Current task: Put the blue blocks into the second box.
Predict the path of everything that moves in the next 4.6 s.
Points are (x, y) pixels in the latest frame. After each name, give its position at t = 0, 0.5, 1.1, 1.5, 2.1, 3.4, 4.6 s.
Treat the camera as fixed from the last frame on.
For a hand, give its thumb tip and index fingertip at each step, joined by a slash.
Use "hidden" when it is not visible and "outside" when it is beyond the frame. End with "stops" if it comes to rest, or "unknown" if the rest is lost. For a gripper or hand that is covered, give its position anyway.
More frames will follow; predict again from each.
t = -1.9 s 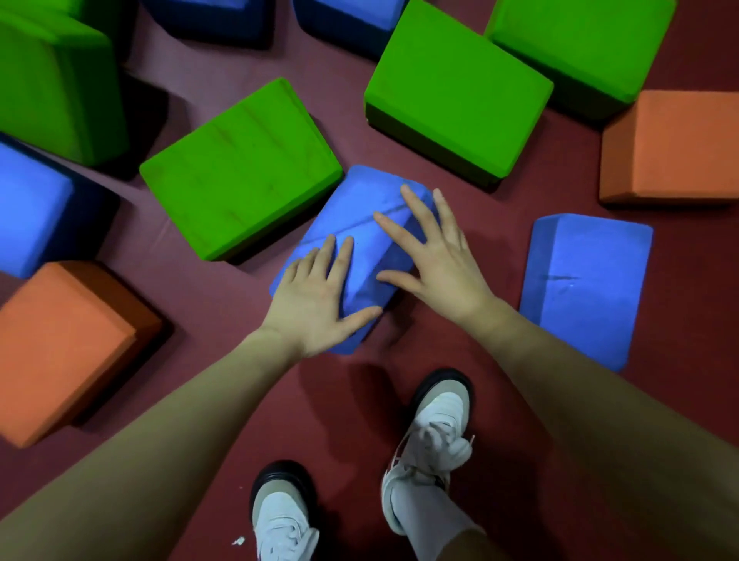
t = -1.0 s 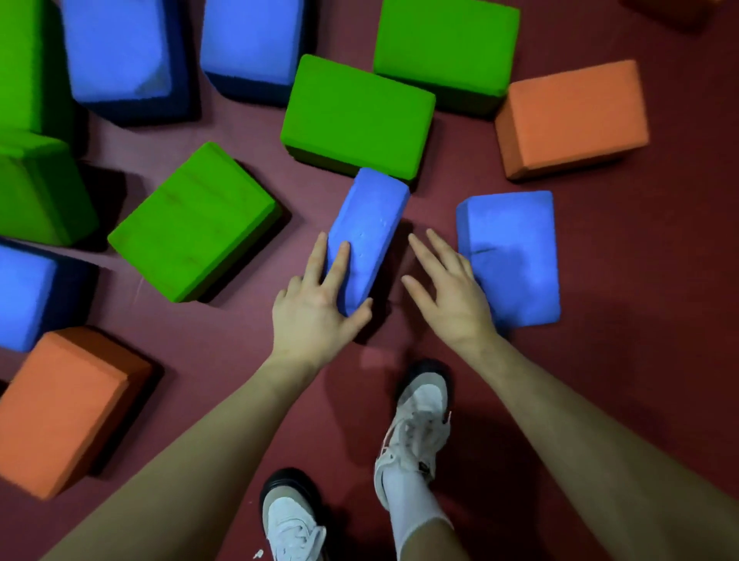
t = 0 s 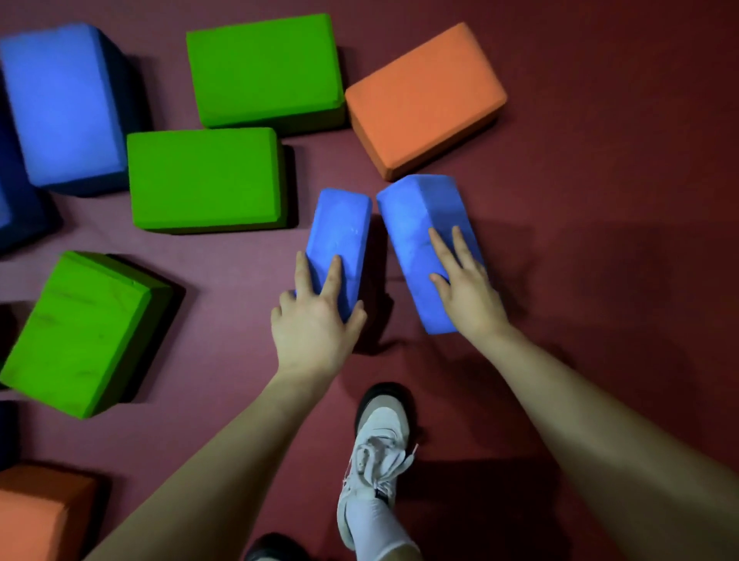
blue foam block: (338, 254) (347, 268) hidden hidden hidden hidden hidden
right hand: (432, 274)/(436, 226) (433, 294)/(454, 235) unknown

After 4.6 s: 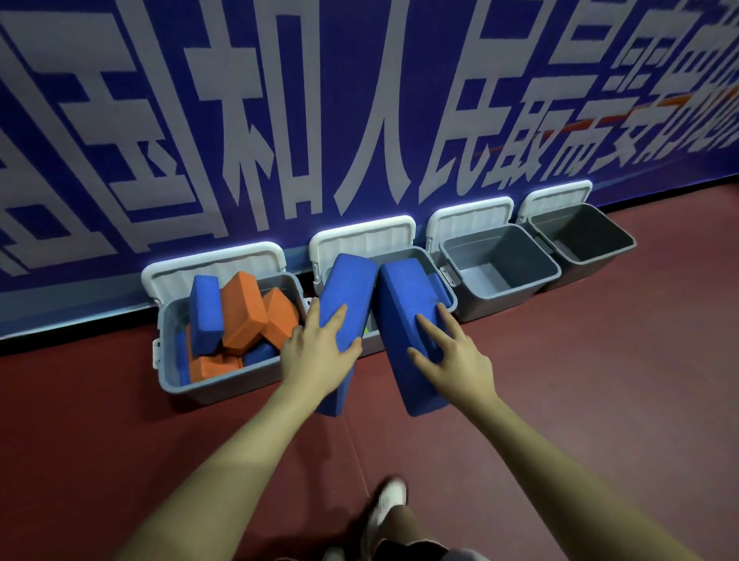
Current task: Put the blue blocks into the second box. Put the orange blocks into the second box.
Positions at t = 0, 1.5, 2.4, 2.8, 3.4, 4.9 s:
blue foam block: (343, 326) (360, 240) (382, 217) hidden hidden hidden
blue foam block: (411, 333) (386, 239) (404, 221) hidden hidden hidden
left hand: (357, 333)/(342, 297) (366, 248)/(359, 245) (482, 246)/(494, 240) (624, 446)/(647, 447) outside unknown
right hand: (410, 347)/(417, 313) (394, 252)/(395, 245) (505, 277)/(521, 273) (628, 521)/(661, 530) outside unknown

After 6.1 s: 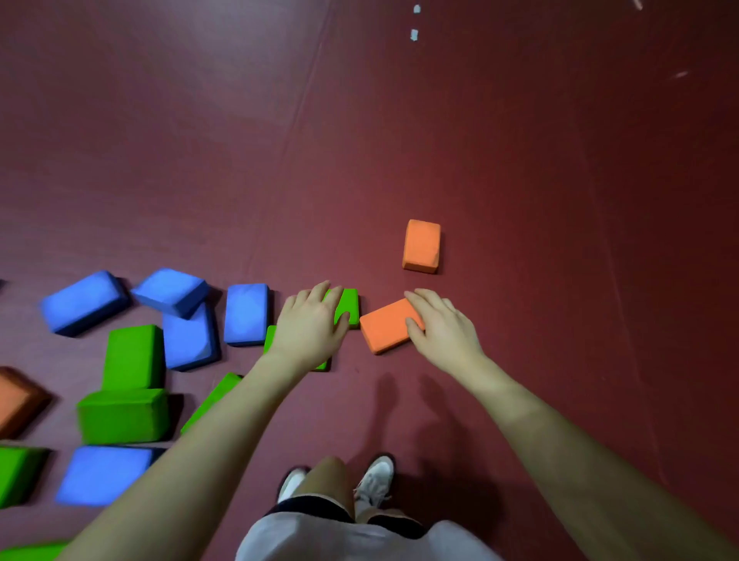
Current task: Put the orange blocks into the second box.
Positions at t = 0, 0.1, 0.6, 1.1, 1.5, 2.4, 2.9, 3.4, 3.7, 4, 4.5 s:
orange foam block: (390, 325) (390, 325) (390, 325) (390, 325) (390, 325) (383, 301) (398, 284) (397, 248) (390, 243) (396, 247) (387, 255)
orange foam block: (423, 245) (423, 245) (423, 245) (423, 245) (423, 245) (423, 245) (423, 245) (423, 245) (421, 243) (422, 245) (405, 236)
left hand: (343, 316)/(334, 294) (360, 294)/(347, 281) (395, 230)/(379, 239) (403, 277)/(389, 271) (402, 325)/(385, 315) (390, 310)/(380, 296) (403, 295)/(392, 282) (406, 254)/(392, 247) (400, 249)/(388, 244) (409, 250)/(395, 238) (399, 252)/(384, 243)
right hand: (408, 319)/(406, 289) (418, 297)/(413, 271) (428, 235)/(420, 222) (425, 267)/(414, 258) (415, 320)/(403, 308) (400, 297)/(393, 290) (407, 273)/(400, 263) (427, 248)/(423, 239) (426, 250)/(431, 238) (422, 255)/(441, 242) (413, 248)/(417, 228)

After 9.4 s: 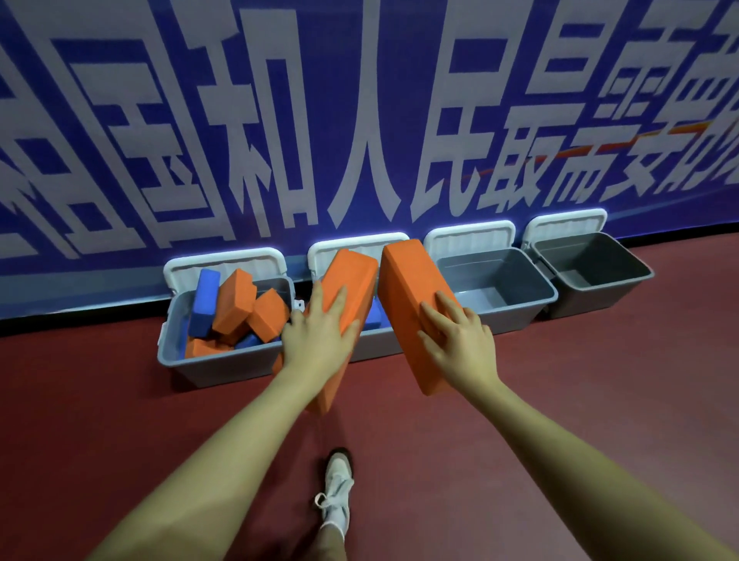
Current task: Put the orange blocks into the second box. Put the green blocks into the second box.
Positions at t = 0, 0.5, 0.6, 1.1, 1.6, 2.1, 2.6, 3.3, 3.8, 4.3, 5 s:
orange foam block: (337, 324) (349, 228) (352, 228) (364, 269) (367, 283) (376, 284) (376, 284) (376, 284) hidden hidden hidden
orange foam block: (417, 315) (414, 242) (414, 243) (400, 272) (391, 283) (396, 282) (396, 282) (396, 282) hidden hidden hidden
left hand: (355, 317)/(342, 280) (360, 212)/(351, 193) (362, 212)/(354, 196) (370, 254)/(360, 247) (369, 275)/(361, 268) (363, 267)/(358, 259) (355, 216)/(357, 207) (473, 301)/(493, 292) outside unknown
right hand: (420, 334)/(422, 309) (408, 229)/(411, 216) (409, 227)/(411, 215) (395, 255)/(397, 253) (385, 276)/(388, 267) (380, 270)/(382, 265) (382, 229)/(388, 221) (483, 339)/(505, 336) outside unknown

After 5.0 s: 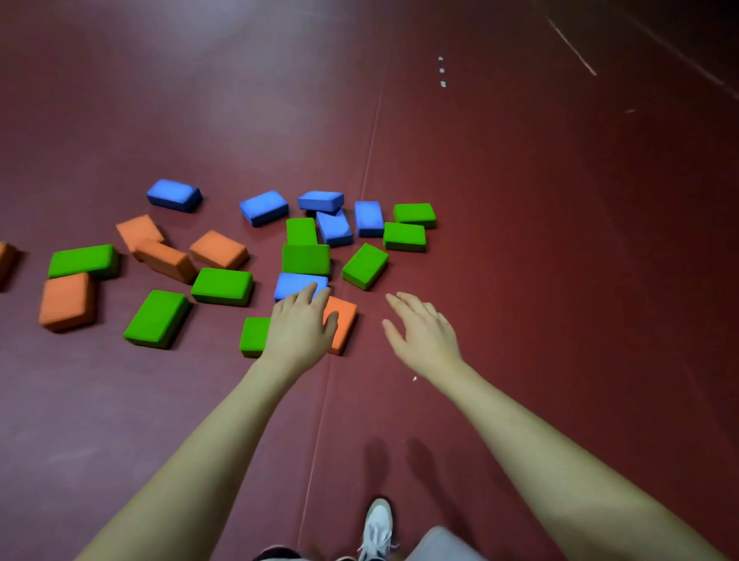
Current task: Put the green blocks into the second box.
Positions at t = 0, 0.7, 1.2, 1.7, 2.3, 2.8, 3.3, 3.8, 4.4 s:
left hand: (331, 318)/(322, 292) (392, 191)/(385, 180) (406, 149)/(400, 144) (415, 131)/(407, 128) (409, 147)/(401, 147) (410, 189)/(401, 190) (406, 225)/(395, 219) (409, 235)/(395, 224) (413, 238)/(399, 225)
right hand: (386, 320)/(389, 291) (429, 195)/(431, 183) (435, 153)/(436, 147) (441, 140)/(436, 135) (425, 146)/(423, 151) (420, 186)/(414, 185) (413, 224)/(407, 221) (412, 238)/(408, 228) (417, 240)/(412, 230)

